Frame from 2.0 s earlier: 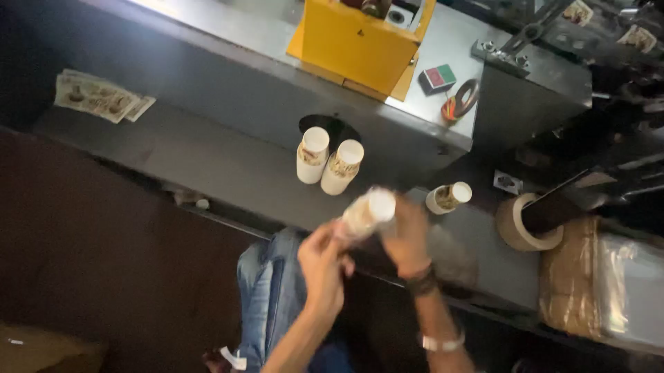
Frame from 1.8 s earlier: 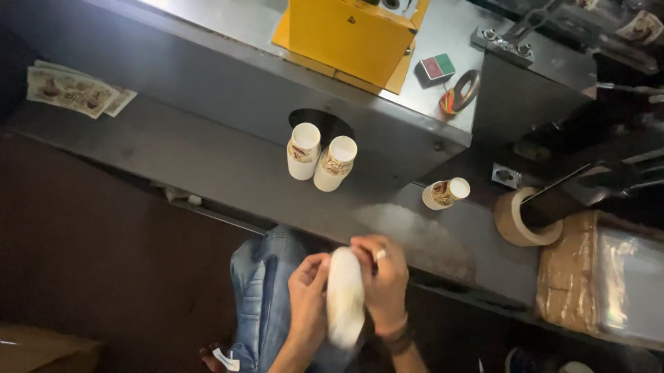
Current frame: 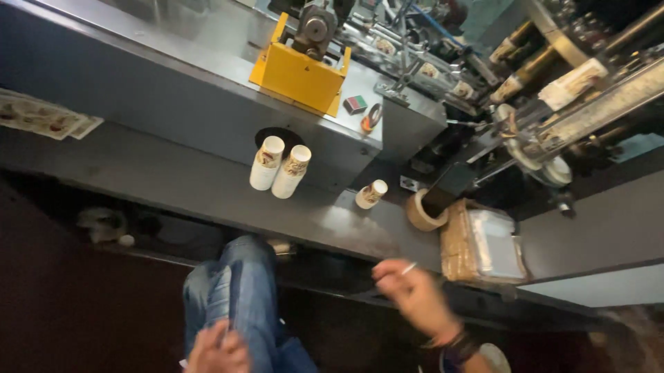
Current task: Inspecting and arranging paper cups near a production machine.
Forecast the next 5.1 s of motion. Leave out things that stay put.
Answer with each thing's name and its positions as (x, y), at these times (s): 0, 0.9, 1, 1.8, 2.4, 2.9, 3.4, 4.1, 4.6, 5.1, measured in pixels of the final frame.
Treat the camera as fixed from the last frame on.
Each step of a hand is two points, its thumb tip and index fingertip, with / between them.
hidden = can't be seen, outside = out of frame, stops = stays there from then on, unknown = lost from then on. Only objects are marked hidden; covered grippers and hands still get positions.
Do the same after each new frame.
tall stack of printed paper cups: hidden hidden hidden (321, 298) (291, 291) (300, 267) (301, 269) (283, 276) (289, 277) (299, 192)
right hand: (383, 279)/(378, 272) (649, 62)/outside unknown

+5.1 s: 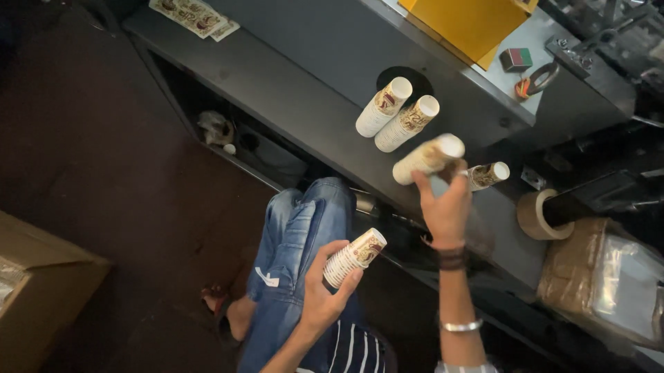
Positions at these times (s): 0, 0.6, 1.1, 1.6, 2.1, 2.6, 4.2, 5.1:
tall stack of printed paper cups: (427, 159) (425, 141) (423, 138) (426, 143) (423, 138) stops
short stack of printed paper cups: (354, 258) (352, 260) (353, 256) (342, 262) (353, 293) (529, 175) hidden hidden
stack of printed paper cups: (488, 175) (488, 175) (488, 175) (488, 175) (488, 175) (488, 175) (488, 175) (513, 167)
left hand: (358, 272)/(347, 246) (356, 272)/(346, 247) (352, 272)/(346, 250) (346, 270)/(342, 250) (334, 254)/(366, 256) (341, 259)/(359, 255) (346, 265)/(360, 265) (350, 267)/(363, 266)
right hand: (412, 177)/(436, 165) (401, 166)/(431, 147) (378, 241)/(390, 213) (404, 164)/(453, 143) (339, 306)/(358, 271) (499, 177)/(540, 171) unknown

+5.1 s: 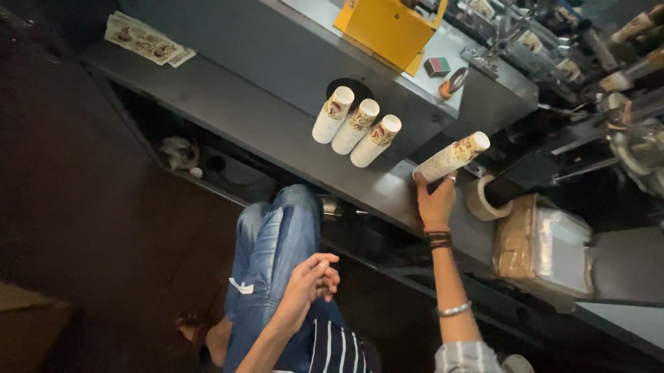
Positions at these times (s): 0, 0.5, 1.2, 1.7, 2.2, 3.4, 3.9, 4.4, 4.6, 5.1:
stack of printed paper cups: (450, 159) (358, 249) (416, 183) (400, 152) (401, 147) (395, 158) stops
small stack of printed paper cups: hidden hidden (330, 261) (333, 263) (331, 260) (435, 160) stops
clear plastic sleeve: hidden hidden hidden hidden hidden hidden hidden (560, 243) (564, 243) (590, 248)
left hand: (324, 261)/(335, 260) (316, 254)/(331, 244) (318, 248)/(335, 244) (318, 250)/(336, 247) (316, 249)/(335, 248) (326, 256)/(334, 247) (331, 255)/(342, 252) (336, 254)/(347, 254) (335, 254)/(347, 254) (332, 259)/(343, 258)
right hand: (418, 174)/(447, 161) (353, 253)/(370, 224) (386, 194)/(403, 185) (381, 162)/(407, 147) (413, 136)/(438, 114) (397, 212)/(433, 196) (461, 231)/(466, 225) (536, 261)/(547, 258) (547, 257)/(553, 261) (579, 268)/(575, 266)

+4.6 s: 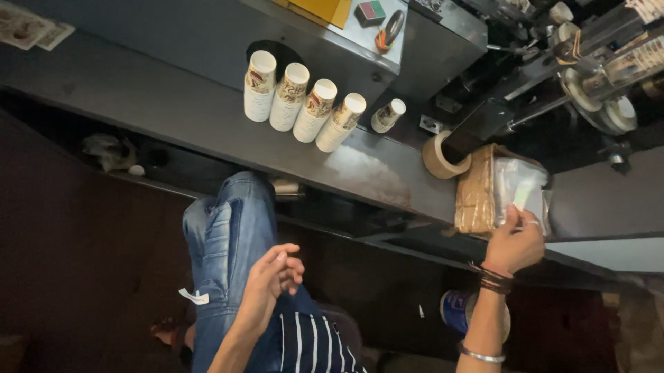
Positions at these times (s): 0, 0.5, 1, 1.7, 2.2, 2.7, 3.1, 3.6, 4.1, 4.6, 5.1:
clear plastic sleeve: (522, 190) (547, 194) (246, 263) (194, 328) (216, 315) (235, 304) (280, 264) (296, 249) (224, 281) (205, 306) (265, 301)
left hand: (282, 254)/(297, 249) (280, 259)/(294, 254) (262, 261)/(278, 245) (161, 322)/(164, 330) (153, 319)/(157, 316) (152, 345)/(145, 345) (203, 286)/(202, 288) (214, 273)/(213, 275) (267, 272)/(275, 263) (253, 304)/(255, 310) (281, 319)/(275, 324)
right hand: (507, 207)/(513, 210) (537, 217)/(533, 214) (267, 277)/(267, 270) (231, 324)/(235, 320) (281, 290)/(273, 284) (303, 267)/(294, 270) (340, 247)/(331, 255) (362, 225)/(350, 225) (308, 246)/(292, 239) (292, 281)/(289, 297) (291, 319)/(291, 319)

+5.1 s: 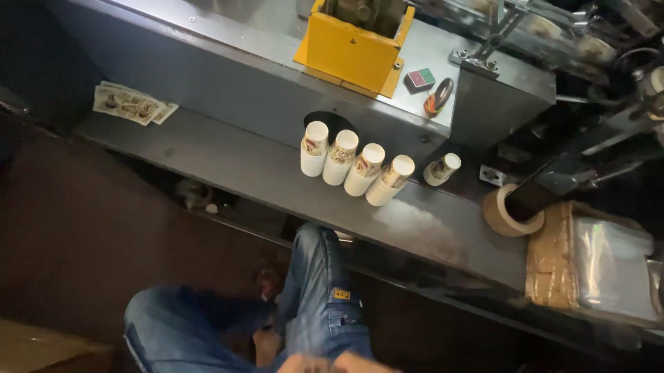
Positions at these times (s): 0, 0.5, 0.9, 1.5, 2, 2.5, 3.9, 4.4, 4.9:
stack of printed paper cups: (390, 180) (401, 181) (378, 254) (329, 330) outside hidden hidden hidden hidden
clear plastic sleeve: (309, 342) (365, 201) (360, 258) (312, 326) outside hidden hidden hidden hidden
clear plastic sleeve: hidden hidden hidden hidden hidden hidden hidden (257, 321) (287, 327)
left hand: (322, 364)/(316, 369) (376, 186)/(383, 186) (344, 237)/(349, 238) (305, 324)/(308, 325) outside (278, 313)/(290, 302) unknown
right hand: (333, 367)/(333, 366) (408, 153)/(408, 148) (367, 224)/(367, 217) (345, 265)/(334, 272) (359, 277)/(356, 267) (477, 268)/(479, 262) unknown

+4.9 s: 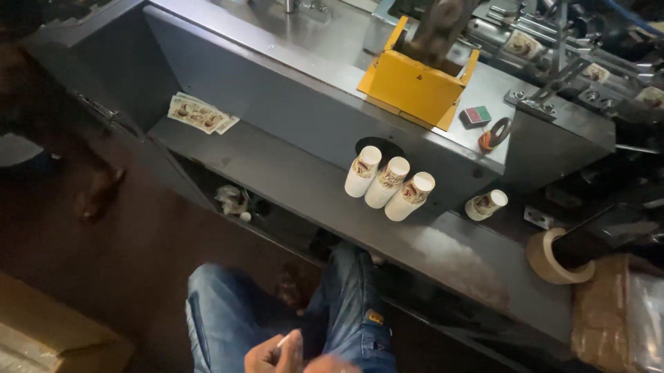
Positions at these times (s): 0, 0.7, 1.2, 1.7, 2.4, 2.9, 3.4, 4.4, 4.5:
tall stack of printed paper cups: (410, 196) (410, 196) (410, 196) (410, 196) (410, 196) (400, 270) outside hidden hidden
clear plastic sleeve: (290, 350) (326, 345) (322, 365) outside (394, 267) (400, 270) (317, 372) hidden hidden
left hand: (294, 335)/(294, 358) (314, 340)/(315, 344) (321, 334)/(328, 330) (322, 342)/(322, 351) (385, 252)/(391, 252) (369, 264)/(376, 264) (324, 368)/(325, 366) (257, 350)/(272, 341) (329, 354)/(342, 353)
right hand: (331, 359)/(316, 354) (337, 322)/(333, 321) (336, 328)/(328, 318) (335, 341)/(336, 357) (418, 228)/(418, 227) (398, 254)/(406, 250) unknown

